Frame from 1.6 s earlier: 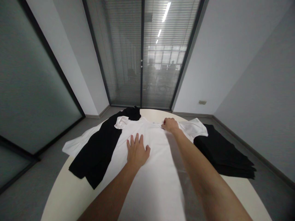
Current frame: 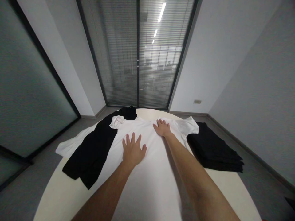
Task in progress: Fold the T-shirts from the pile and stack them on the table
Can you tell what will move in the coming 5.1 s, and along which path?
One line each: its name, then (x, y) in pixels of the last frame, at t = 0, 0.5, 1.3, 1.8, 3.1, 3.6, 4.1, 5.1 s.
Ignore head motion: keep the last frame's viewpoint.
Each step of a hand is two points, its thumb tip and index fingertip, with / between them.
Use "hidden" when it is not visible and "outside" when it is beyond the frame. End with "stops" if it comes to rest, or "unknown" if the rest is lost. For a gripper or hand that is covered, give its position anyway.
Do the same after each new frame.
white T-shirt: (151, 161) (150, 163) (149, 164) (148, 165) (147, 167) (149, 167) (149, 168) (145, 169)
right hand: (154, 124)/(157, 120) (174, 121)/(174, 118) (192, 122)/(191, 117) (175, 126)/(173, 123) (172, 132)/(174, 131) (173, 133)/(177, 128) (178, 131)/(175, 130) (157, 141)/(163, 137)

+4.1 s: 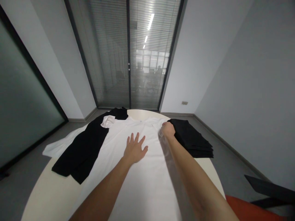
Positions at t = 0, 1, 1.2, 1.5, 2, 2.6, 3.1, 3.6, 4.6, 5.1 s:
white T-shirt: (139, 162) (136, 163) (135, 164) (135, 165) (135, 167) (135, 168) (132, 167) (130, 166) stops
left hand: (147, 147)/(144, 137) (147, 147)/(144, 137) (147, 147)/(147, 140) (159, 164)/(163, 163) (166, 169)/(166, 170) (164, 192)/(165, 192) outside outside unknown
right hand: (164, 127)/(162, 127) (146, 137)/(151, 133) (149, 139)/(152, 141) (154, 140)/(151, 140) (155, 143)/(151, 141) (155, 143)/(151, 141) (152, 141)/(147, 141) (153, 141)/(150, 142) (148, 138)/(146, 138) (147, 135)/(145, 135)

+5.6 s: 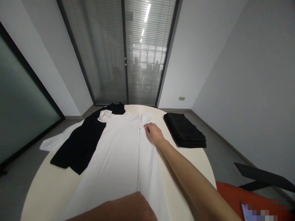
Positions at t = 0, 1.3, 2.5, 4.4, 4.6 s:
white T-shirt: (125, 157) (126, 153) (128, 154) (130, 151) (130, 152)
left hand: outside (146, 182)/(154, 161) (151, 173)/(152, 153) (148, 163)/(147, 144) (147, 163)/(147, 145)
right hand: (147, 128)/(144, 127) (142, 119)/(146, 120) (137, 124)/(143, 121) (148, 114)/(149, 112) unknown

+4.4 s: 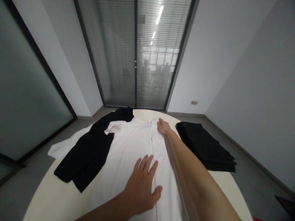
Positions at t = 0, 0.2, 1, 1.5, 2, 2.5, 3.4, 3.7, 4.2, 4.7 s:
white T-shirt: (137, 163) (137, 165) (137, 170) (138, 174) (143, 174) (148, 174) (146, 170) stops
left hand: (159, 188)/(158, 163) (158, 189)/(158, 163) (161, 196)/(163, 172) outside outside outside (120, 126)/(123, 122) (123, 124)/(119, 120) (122, 123)/(122, 122) (120, 121)/(124, 120)

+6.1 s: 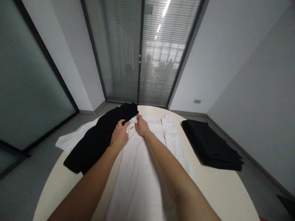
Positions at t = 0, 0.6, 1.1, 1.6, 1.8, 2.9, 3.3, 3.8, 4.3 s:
left hand: (123, 133)/(129, 123) (123, 121)/(123, 118) (129, 122)/(128, 119) (134, 131)/(131, 122) (135, 132)/(133, 124) (131, 131)/(136, 130) (130, 130)/(133, 126) (128, 133)/(130, 124) (129, 130)/(130, 125)
right hand: (137, 124)/(137, 115) (135, 114)/(134, 110) (135, 114)/(136, 119) (137, 118)/(137, 118) (141, 121)/(139, 117) (135, 117)/(136, 116) (136, 116)/(136, 109) (136, 131)/(137, 126) (138, 132)/(136, 130)

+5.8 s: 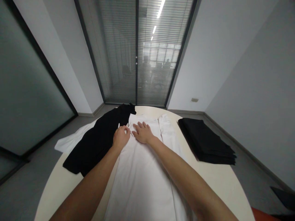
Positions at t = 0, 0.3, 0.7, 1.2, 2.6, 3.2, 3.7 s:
white T-shirt: (147, 160) (148, 159) (149, 160) (153, 160) (153, 159) (154, 158) (154, 155)
left hand: (128, 129)/(129, 131) (128, 131)/(128, 126) (134, 127)/(134, 121) (145, 131)/(143, 123) (141, 142)/(145, 137) (142, 145)/(148, 140) (140, 143)/(149, 142)
right hand: (133, 133)/(134, 126) (134, 133)/(136, 125) (142, 127)/(140, 123) (148, 121)/(146, 119) (139, 119)/(139, 120) (143, 120)/(142, 116) (145, 115)/(144, 115)

